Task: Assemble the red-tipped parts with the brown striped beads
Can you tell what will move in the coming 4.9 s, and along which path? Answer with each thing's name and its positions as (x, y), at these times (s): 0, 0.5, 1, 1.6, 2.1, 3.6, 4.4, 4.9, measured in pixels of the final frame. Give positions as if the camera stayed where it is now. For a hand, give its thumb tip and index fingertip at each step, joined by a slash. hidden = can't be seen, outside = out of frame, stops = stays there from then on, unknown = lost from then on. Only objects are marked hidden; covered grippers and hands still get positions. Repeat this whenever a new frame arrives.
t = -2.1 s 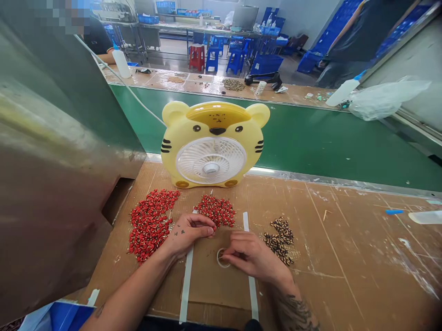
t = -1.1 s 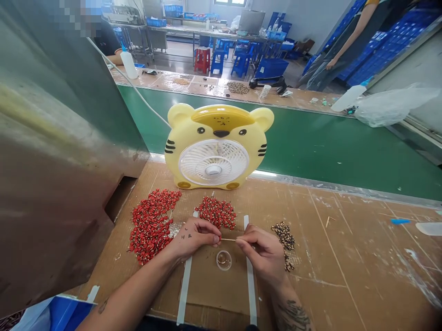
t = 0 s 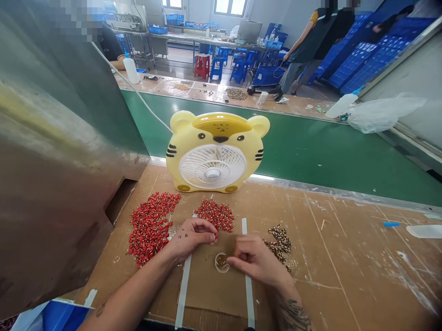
brown striped bead: hidden hidden hidden hidden (225, 239) (216, 236) hidden hidden
left hand: (217, 239)/(216, 234) (216, 238)/(214, 233) (214, 237)/(212, 234) (215, 238)/(212, 233) (216, 237)/(214, 231) (214, 238)/(218, 234) (168, 213)/(174, 214) (172, 223)/(174, 228)
right hand: (227, 254)/(240, 263) (267, 242)/(260, 244) (266, 240)/(264, 246) (263, 244)/(260, 252) (228, 241)/(226, 243) (218, 241)/(218, 231) (225, 254)/(224, 250) (226, 256)/(227, 263)

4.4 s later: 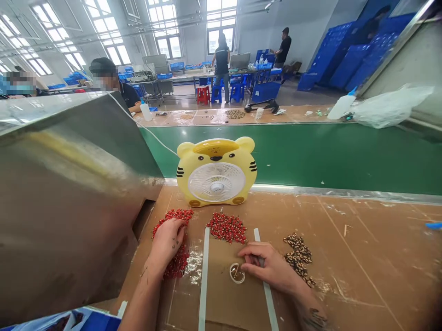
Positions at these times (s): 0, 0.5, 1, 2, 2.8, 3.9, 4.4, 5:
thin wooden toothpick: (237, 270) (238, 272) (235, 273) (236, 274) (240, 252) (236, 272) stops
small red-tipped part: hidden hidden (212, 233) (225, 247) stops
left hand: (184, 227)/(189, 229) (187, 237)/(190, 243) (210, 233)/(213, 234) (226, 250)/(226, 246) (230, 252)/(230, 250) (229, 251)/(227, 248) stops
right hand: (239, 264)/(238, 261) (239, 266)/(242, 274) (240, 271)/(242, 278) (240, 269)/(245, 278) (251, 252)/(249, 257) (261, 241)/(263, 248) (277, 251)/(276, 259) (250, 249)/(248, 252)

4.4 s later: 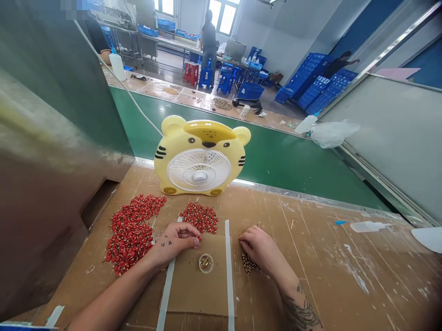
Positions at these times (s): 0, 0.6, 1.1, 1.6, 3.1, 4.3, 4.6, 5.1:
brown striped bead: hidden (221, 240) (202, 240) (202, 238) (202, 239) hidden hidden hidden
right hand: (243, 240)/(241, 247) (223, 241)/(221, 243) (202, 242)/(201, 244) (206, 242)/(201, 243) (202, 239)/(199, 243) (208, 258)/(208, 265) (205, 262)/(208, 268) (209, 261)/(215, 269)

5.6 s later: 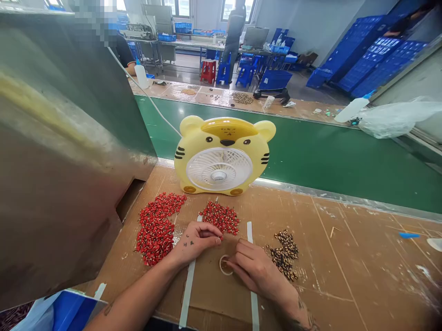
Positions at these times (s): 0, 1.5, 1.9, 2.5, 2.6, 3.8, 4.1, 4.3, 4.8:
brown striped bead: hidden hidden hidden (236, 239) (234, 239) (224, 236) (223, 237) (222, 236) hidden
left hand: (223, 242)/(222, 238) (223, 242)/(223, 238) (222, 240)/(221, 238) (225, 242)/(224, 240) (225, 242)/(224, 239) (220, 238)/(224, 237) (221, 240)/(222, 238) (220, 237)/(221, 235) (195, 209)/(202, 207)
right hand: (231, 261)/(237, 273) (248, 246)/(249, 252) (271, 247)/(265, 252) (240, 240)/(235, 243) (239, 240)/(234, 243) (228, 239)/(227, 233) (226, 239)/(227, 237) (224, 237)/(224, 233) (242, 239)/(237, 239)

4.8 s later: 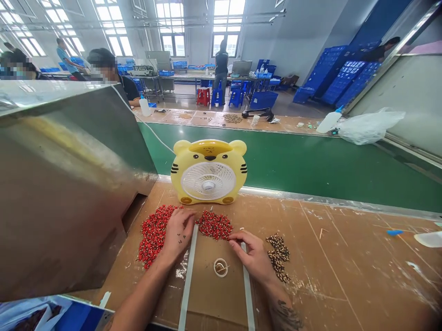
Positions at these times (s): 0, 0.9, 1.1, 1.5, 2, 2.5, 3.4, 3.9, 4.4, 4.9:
thin wooden toothpick: (222, 268) (223, 265) (223, 265) (222, 265) (221, 265) (221, 264) (224, 247) (224, 247) (221, 267) (221, 267)
left hand: (191, 217)/(197, 215) (176, 253)/(175, 261) (181, 252)/(181, 256) (184, 253)/(183, 259) (202, 250)/(207, 252) (208, 244)/(209, 238) (215, 246)/(215, 245) (213, 246)/(213, 243) (212, 241)/(211, 240) (211, 242)/(210, 240)
right hand: (232, 241)/(229, 242) (225, 262)/(225, 266) (224, 259)/(225, 266) (221, 257)/(222, 263) (224, 259)/(224, 269) (223, 261)/(226, 270) (233, 247)/(231, 252) (234, 247)/(235, 256) (255, 243)/(253, 247) (266, 254)/(263, 260)

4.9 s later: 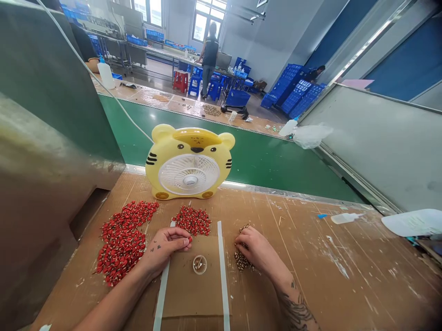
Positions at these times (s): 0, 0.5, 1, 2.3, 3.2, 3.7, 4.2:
small red-tipped part: (190, 240) (190, 240) (190, 240) (191, 240) (178, 218) hidden hidden
brown striped bead: hidden hidden (228, 238) (192, 240) hidden hidden hidden
left hand: (191, 241)/(190, 238) (192, 241)/(191, 238) (192, 241)/(191, 238) (189, 241)/(192, 241) (175, 221)/(180, 220) (140, 232)/(146, 230) (150, 259)/(149, 271)
right hand: (240, 244)/(237, 250) (239, 246)/(236, 247) (231, 240)/(228, 246) (196, 241)/(194, 244) (203, 233)/(200, 233) (204, 250)/(202, 249) (200, 261)/(202, 266)

